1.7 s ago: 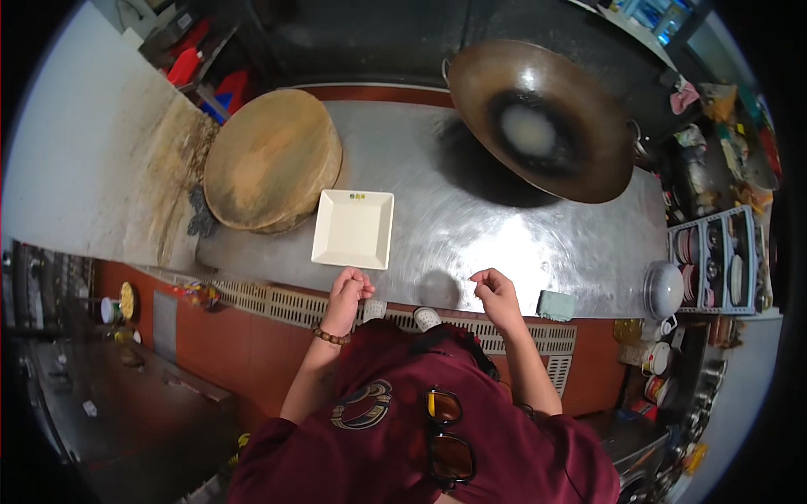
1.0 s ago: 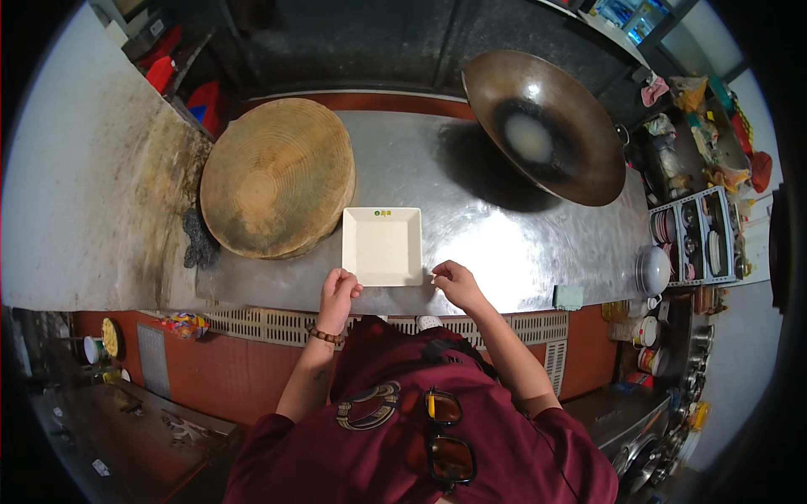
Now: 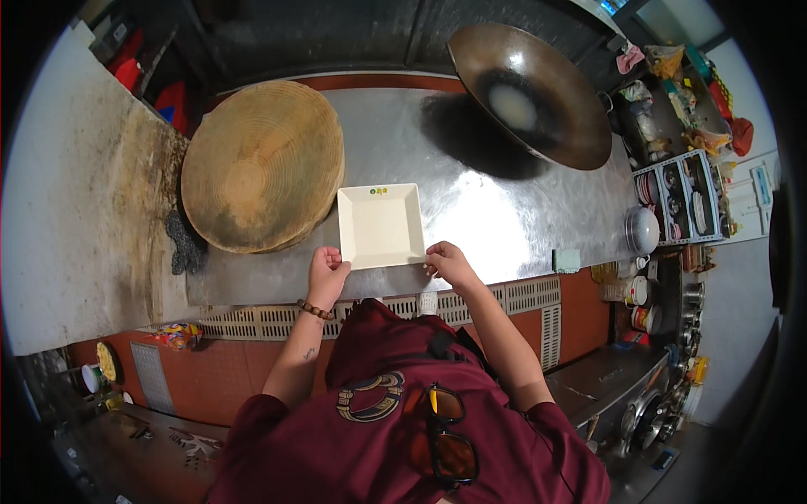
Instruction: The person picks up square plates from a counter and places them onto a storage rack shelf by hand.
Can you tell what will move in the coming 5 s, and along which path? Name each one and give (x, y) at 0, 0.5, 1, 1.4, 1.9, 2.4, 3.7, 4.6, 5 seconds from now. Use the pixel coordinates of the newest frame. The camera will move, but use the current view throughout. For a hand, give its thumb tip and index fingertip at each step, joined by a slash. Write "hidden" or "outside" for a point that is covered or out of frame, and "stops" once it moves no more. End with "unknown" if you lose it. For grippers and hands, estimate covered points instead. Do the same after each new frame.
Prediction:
cream square plate with logo: (381, 227) (383, 232) (391, 234) (439, 235) (526, 267) (575, 312) (626, 338) (646, 313) (662, 312)
left hand: (347, 264)/(338, 253) (351, 266)/(341, 257) (355, 267)/(347, 257) (393, 263)/(385, 251) (475, 277)/(474, 265) (537, 301)/(537, 294) (602, 317)/(604, 313) (626, 296)/(629, 291) (644, 298)/(647, 293)
right hand: (428, 258)/(427, 256) (426, 262)/(427, 262) (426, 266)/(432, 269) (465, 275)/(470, 280) (529, 308)/(529, 312) (563, 348)/(561, 349) (607, 366)/(606, 369) (632, 338)/(631, 341) (649, 336)/(649, 339)

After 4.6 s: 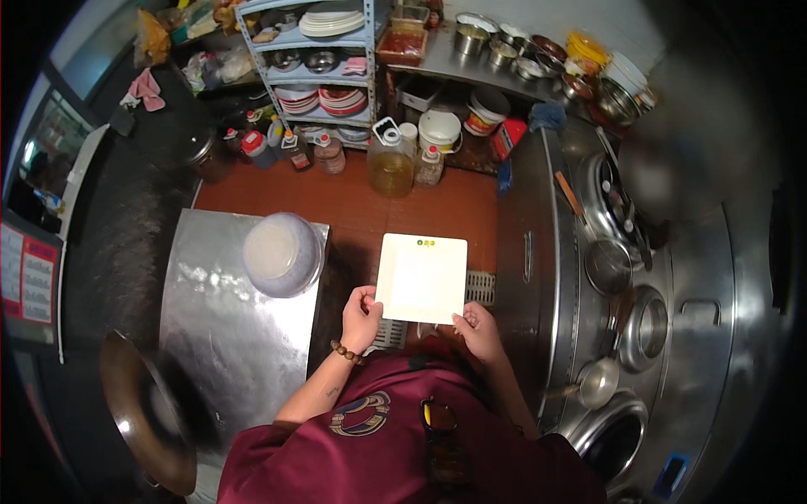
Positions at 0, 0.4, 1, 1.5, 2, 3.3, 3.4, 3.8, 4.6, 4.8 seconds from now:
cream square plate with logo: (422, 278) (449, 209) (450, 174) (441, 120) (372, 91) (324, 6) stops
left hand: (379, 306)/(376, 294) (401, 254)/(395, 244) (405, 228)/(397, 219) (407, 169)/(403, 162) (354, 148)/(349, 144) (298, 46)/(296, 45) (298, 43)/(296, 43) (299, 35)/(297, 36) stops
right hand: (455, 317)/(459, 319) (477, 252)/(483, 254) (478, 217)/(484, 219) (477, 168)/(482, 171) (417, 125)/(423, 127) (353, 40)/(354, 43) (351, 39)/(352, 42) (350, 31)/(350, 36) (340, 36)/(356, 30) (342, 44)/(357, 35)

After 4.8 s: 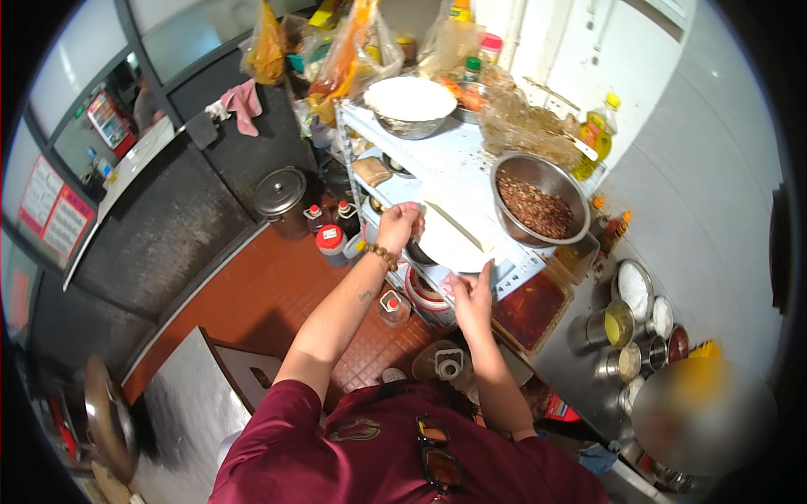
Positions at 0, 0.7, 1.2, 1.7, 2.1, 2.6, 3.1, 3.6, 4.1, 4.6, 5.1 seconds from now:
left hand: (415, 207)/(418, 210) (301, 410)/(304, 413) (317, 497)/(319, 498) outside outside outside outside outside outside outside unknown
right hand: (455, 280)/(489, 264) (331, 357)/(325, 352) (299, 433)/(294, 429) (289, 499)/(284, 494) outside outside outside outside outside outside outside

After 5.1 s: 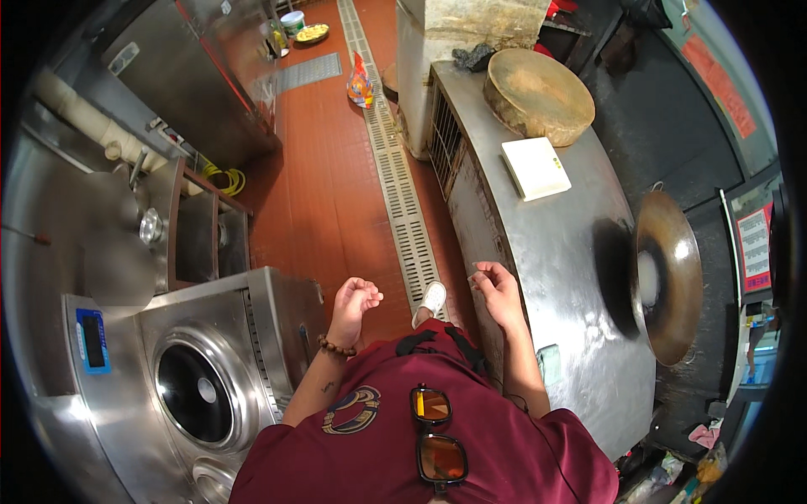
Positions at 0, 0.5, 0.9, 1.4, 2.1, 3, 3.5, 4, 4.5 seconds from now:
cream square plate with logo: (536, 168) (536, 168) (536, 168) (536, 168) (534, 172) (528, 173) (530, 208) (522, 284) (496, 378)
left hand: (367, 294)/(364, 289) (432, 229)/(433, 225) (468, 204)/(468, 203) (495, 165)/(494, 164) (495, 162)/(498, 157) (491, 163)/(500, 164) (494, 189)/(509, 194) (505, 247)/(513, 251) (497, 328)/(504, 331)
right hand: (479, 275)/(476, 267) (526, 256)/(524, 252) (534, 270)/(534, 267) (531, 232)/(529, 231) (525, 219)/(526, 221) (523, 220)/(523, 220) (510, 255)/(510, 258) (484, 315)/(480, 321) (446, 382)/(445, 386)

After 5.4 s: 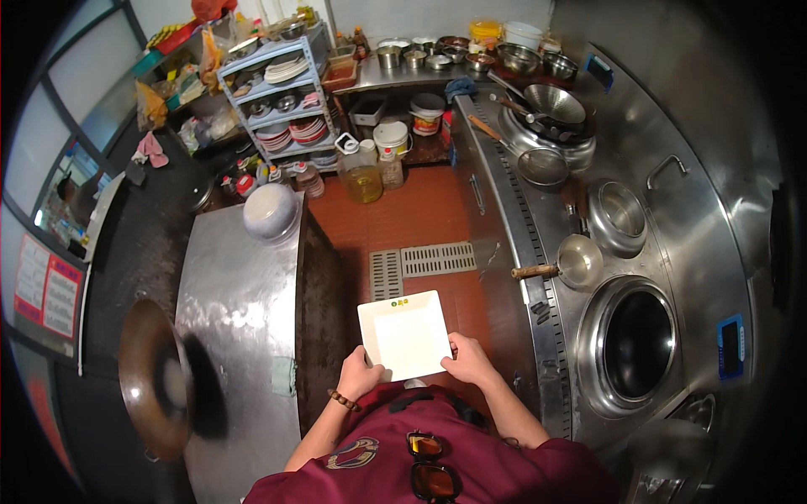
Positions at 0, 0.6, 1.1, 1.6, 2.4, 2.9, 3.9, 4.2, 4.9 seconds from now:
cream square plate with logo: (405, 335) (383, 259) (368, 227) (375, 187) (376, 139) (363, 117) (284, 102) (276, 82) (276, 59)
left hand: (377, 365)/(369, 354) (371, 296)/(365, 287) (357, 266)/(354, 260) (365, 229)/(355, 227) (369, 183)/(358, 184) (361, 153)/(353, 157) (286, 125)/(284, 128) (274, 107)/(272, 109) (269, 82)/(268, 83)
right hand: (445, 358)/(446, 346) (430, 289)/(436, 281) (413, 257)/(419, 251) (412, 214)/(418, 211) (411, 160)/(412, 159) (397, 134)/(399, 134) (319, 111)/(321, 112) (306, 91)/(307, 92) (297, 73)/(298, 74)

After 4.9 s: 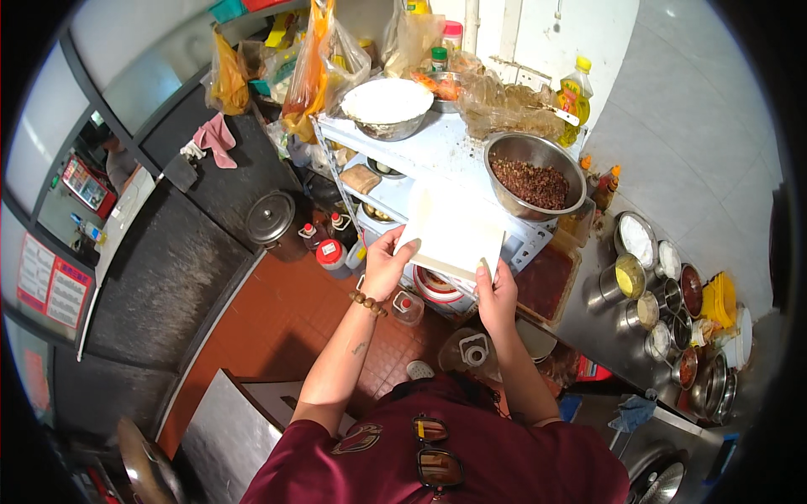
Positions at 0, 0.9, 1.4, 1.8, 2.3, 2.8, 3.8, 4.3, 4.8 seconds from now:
cream square plate with logo: (451, 236) (459, 214) (460, 214) (460, 214) (460, 214) (460, 214) hidden hidden hidden
left hand: (414, 243)/(412, 229) (431, 221)/(418, 197) (417, 229)/(409, 217) (345, 348)/(345, 350) (353, 473)/(357, 476) outside outside outside outside
right hand: (481, 270)/(481, 258) (473, 250)/(494, 232) (454, 274)/(473, 248) (385, 325)/(380, 320) (343, 413)/(336, 413) (354, 487)/(349, 489) outside outside outside

